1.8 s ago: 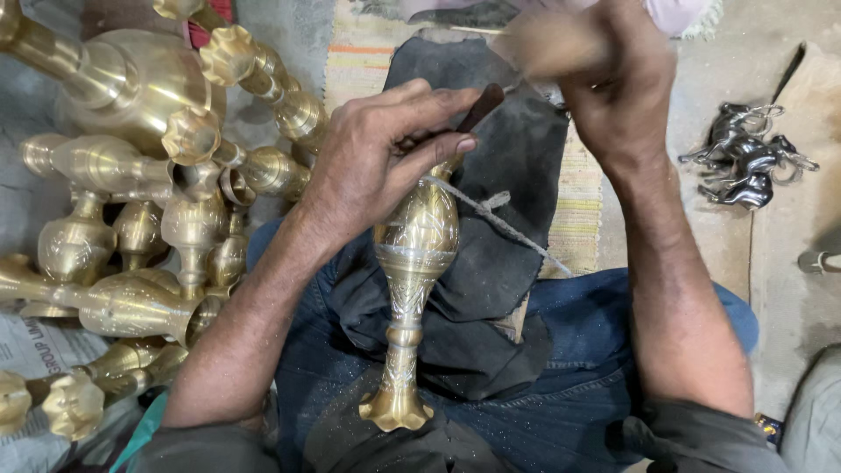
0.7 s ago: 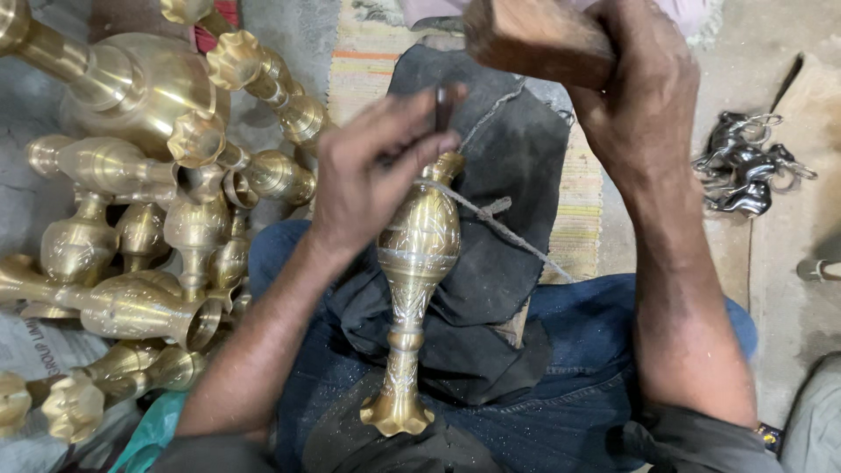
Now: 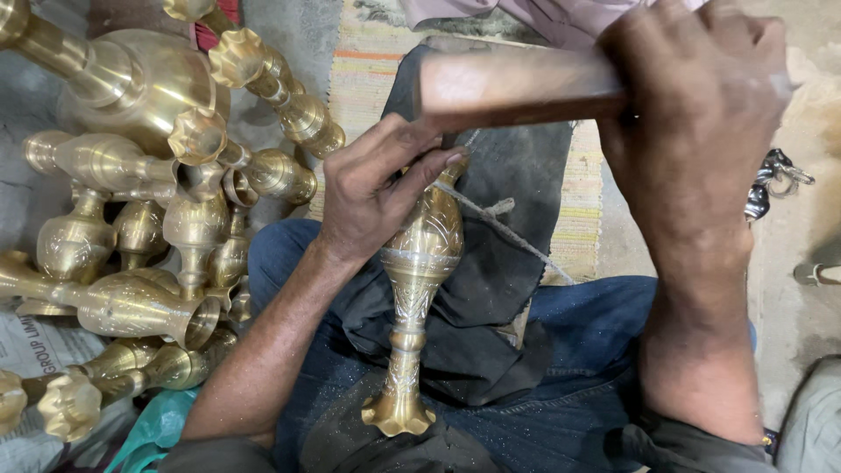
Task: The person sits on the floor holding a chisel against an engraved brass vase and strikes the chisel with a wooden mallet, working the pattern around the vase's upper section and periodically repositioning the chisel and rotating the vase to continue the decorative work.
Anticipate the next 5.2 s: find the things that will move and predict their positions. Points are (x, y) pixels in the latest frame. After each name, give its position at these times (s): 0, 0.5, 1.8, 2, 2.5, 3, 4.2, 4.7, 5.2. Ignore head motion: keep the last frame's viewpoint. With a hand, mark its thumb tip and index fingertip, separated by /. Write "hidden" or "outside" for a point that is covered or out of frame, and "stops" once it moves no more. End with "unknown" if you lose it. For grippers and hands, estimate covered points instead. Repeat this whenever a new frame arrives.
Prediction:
wooden block mallet: (539, 87) (545, 70) (526, 54) (640, 53) (532, 48) (524, 72) (571, 52) (511, 79) (476, 114)
dark metal chisel: (445, 142) (449, 130) (452, 122) (453, 123) (456, 122) (456, 122) (461, 125) (457, 131) (425, 121)
left hand: (455, 161)/(449, 124) (454, 157)/(449, 107) (458, 151)/(453, 97) (453, 151)/(451, 96) (457, 151)/(451, 95) (458, 150)/(454, 106) (457, 157)/(457, 105) (455, 157)/(455, 115) (436, 141)/(433, 104)
right hand: (595, 66)/(612, 43) (599, 89)/(613, 60) (585, 79)/(610, 69) (580, 78)/(615, 65) (596, 91)/(598, 70) (585, 75)/(595, 50) (561, 77)/(587, 40) (558, 97)/(568, 57) (462, 166)/(465, 165)

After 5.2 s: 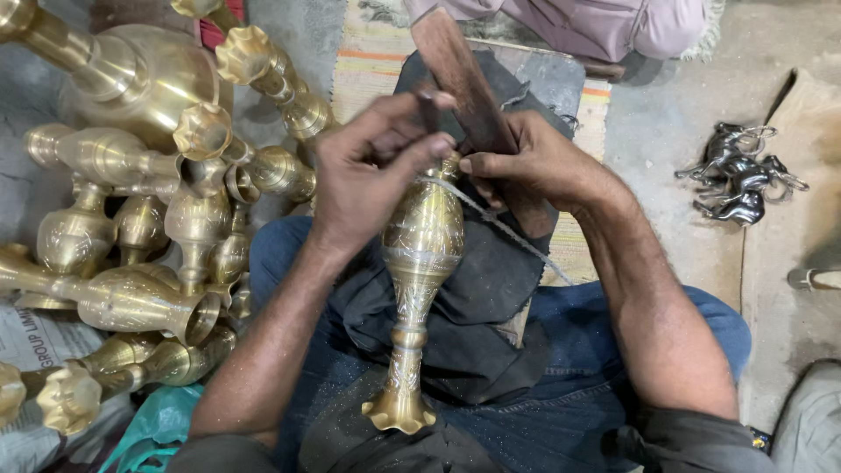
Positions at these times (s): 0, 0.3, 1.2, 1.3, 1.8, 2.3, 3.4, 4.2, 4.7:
wooden block mallet: (480, 116) (494, 69) (525, 50) (531, 64) (602, 55) (515, 72) (555, 37) (558, 41) (524, 78)
dark metal chisel: (430, 121) (461, 130) (461, 125) (463, 124) (465, 123) (465, 124) (472, 123) (473, 127) (435, 129)
left hand: (440, 141)/(438, 104) (462, 158)/(459, 107) (461, 156)/(458, 105) (459, 155)/(456, 105) (461, 156)/(461, 103) (468, 153)/(467, 112) (467, 155)/(470, 104) (460, 161)/(466, 111) (441, 153)/(427, 112)
right hand: (464, 166)/(468, 165) (516, 123)/(527, 73) (559, 90)/(580, 49) (567, 81)/(587, 45) (567, 92)/(574, 70) (558, 78)/(580, 62) (550, 79)/(573, 53) (548, 96)/(566, 48) (618, 89)/(622, 65)

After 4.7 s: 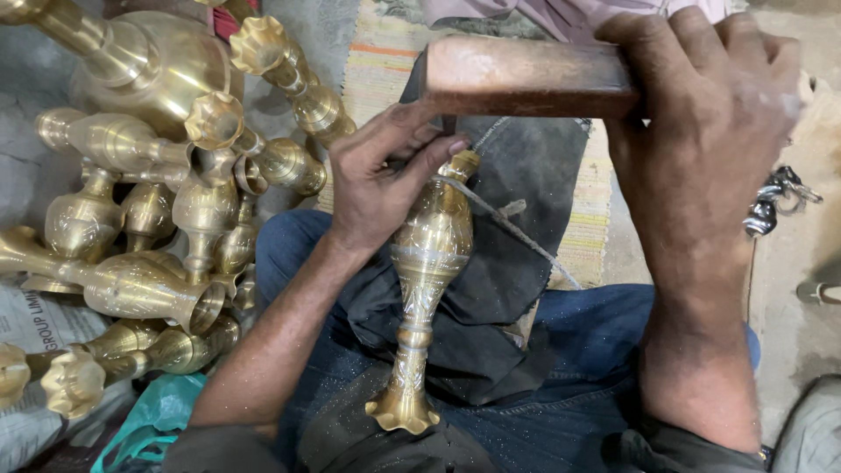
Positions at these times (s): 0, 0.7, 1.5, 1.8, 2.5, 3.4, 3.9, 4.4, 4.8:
wooden block mallet: (541, 79) (596, 34) (538, 79) (548, 73) (531, 81) (527, 74) (557, 45) (525, 71) (524, 70)
dark metal chisel: (448, 127) (455, 128) (453, 125) (456, 124) (456, 123) (459, 117) (462, 115) (462, 120) (464, 121)
left hand: (453, 152)/(441, 110) (462, 153)/(456, 105) (463, 147)/(455, 100) (462, 147)/(450, 97) (464, 147)/(457, 108) (463, 144)/(456, 98) (460, 146)/(456, 94) (468, 145)/(460, 98) (470, 145)/(464, 91)
right hand: (638, 93)/(644, 69) (608, 97)/(634, 77) (613, 87)/(633, 69) (623, 93)/(636, 58) (602, 89)/(636, 87) (585, 93)/(607, 56) (583, 96)/(608, 54) (580, 92)/(609, 68) (577, 92)/(608, 72)

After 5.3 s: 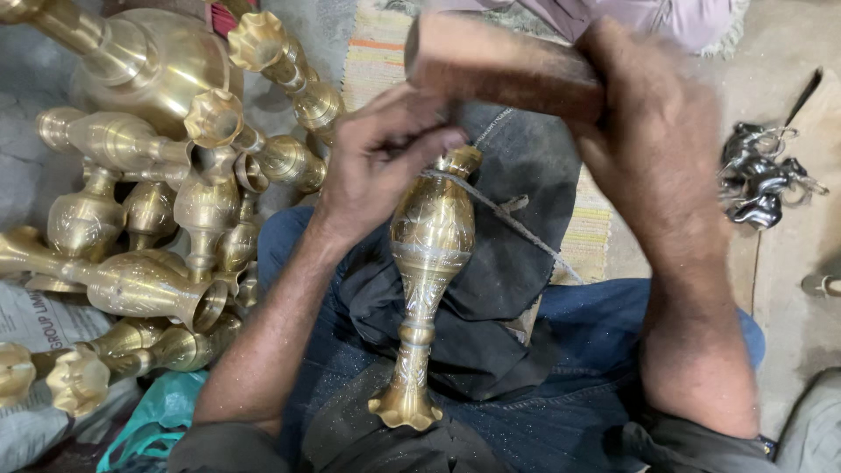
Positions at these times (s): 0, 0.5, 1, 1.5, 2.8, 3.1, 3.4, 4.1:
wooden block mallet: (519, 66) (487, 106) (548, 64) (623, 47) (612, 50) (531, 65) (622, 48) (530, 65)
dark metal chisel: (455, 116) (409, 112) (469, 122) (468, 121) (476, 117) stops
left hand: (452, 142)/(449, 127) (425, 131)/(419, 90) (472, 154)/(470, 102) (469, 151)/(468, 97) (475, 148)/(474, 95) (476, 151)/(472, 108) (474, 151)/(474, 97) (479, 151)/(478, 105)
right hand: (549, 96)/(571, 60) (474, 161)/(484, 163) (598, 76)/(613, 39) (575, 87)/(606, 50) (566, 85)/(598, 63) (573, 76)/(600, 47) (563, 86)/(594, 41) (573, 79)/(600, 39)

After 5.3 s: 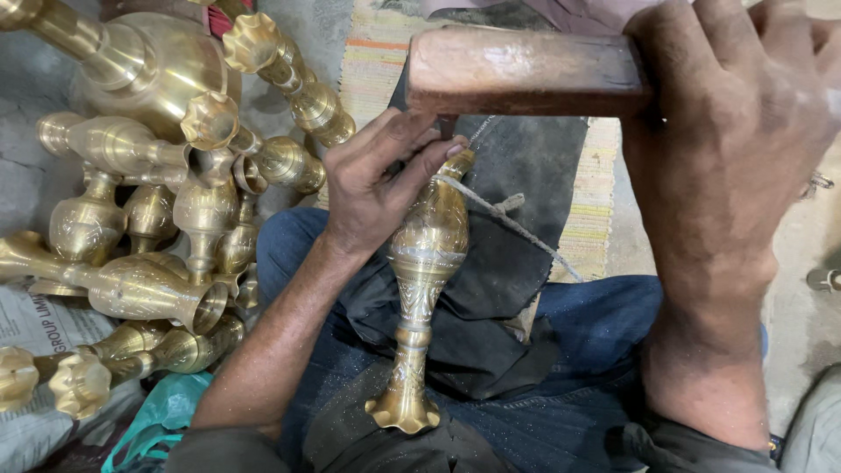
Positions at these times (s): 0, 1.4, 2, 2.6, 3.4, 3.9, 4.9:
wooden block mallet: (541, 74) (558, 32) (571, 31) (534, 64) (531, 67) (548, 28) (487, 91)
dark metal chisel: (447, 129) (457, 122) (458, 117) (459, 117) (461, 118) (465, 119) (463, 133)
left hand: (456, 153)/(441, 110) (460, 151)/(456, 98) (463, 148)/(460, 92) (461, 142)/(453, 99) (465, 146)/(459, 96) (461, 155)/(462, 101) (465, 161)/(468, 112)
right hand: (656, 79)/(672, 46) (610, 93)/(626, 62) (584, 85)/(614, 48) (612, 92)/(625, 59) (577, 95)/(609, 64) (573, 93)/(597, 74) (485, 159)/(494, 155)

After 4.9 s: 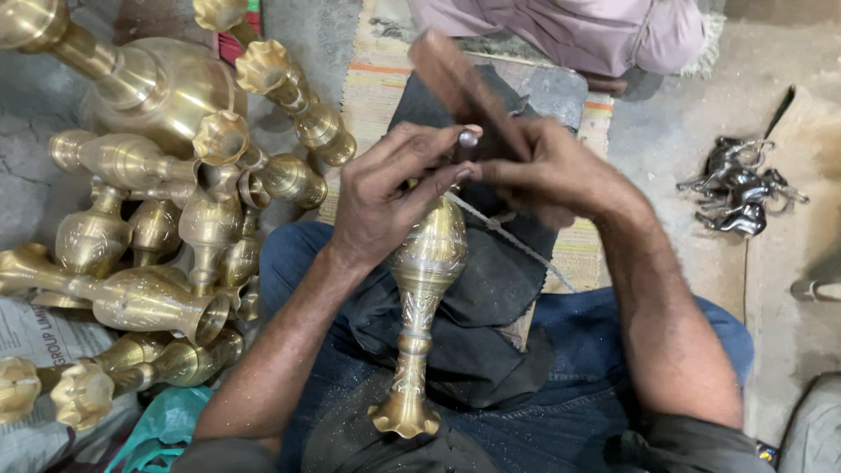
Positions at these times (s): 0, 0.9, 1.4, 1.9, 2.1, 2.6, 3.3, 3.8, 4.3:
wooden block mallet: (484, 112) (556, 88) (561, 116) (522, 129) (522, 128) (522, 118) (524, 108) (601, 80) (520, 95)
left hand: (465, 176)/(468, 131) (460, 181)/(458, 147) (466, 187)/(465, 148) (462, 184)/(466, 150) (467, 180)/(469, 149) (460, 170)/(461, 145) (470, 174)/(468, 143) (473, 171)/(471, 124) (473, 174)/(472, 137)
right hand: (482, 176)/(491, 172) (620, 103)/(621, 63) (586, 100)/(595, 75) (589, 96)/(590, 71) (587, 93)/(597, 79) (603, 116)/(599, 90) (566, 107)/(586, 83) (560, 108)/(572, 77) (562, 103)/(580, 73)

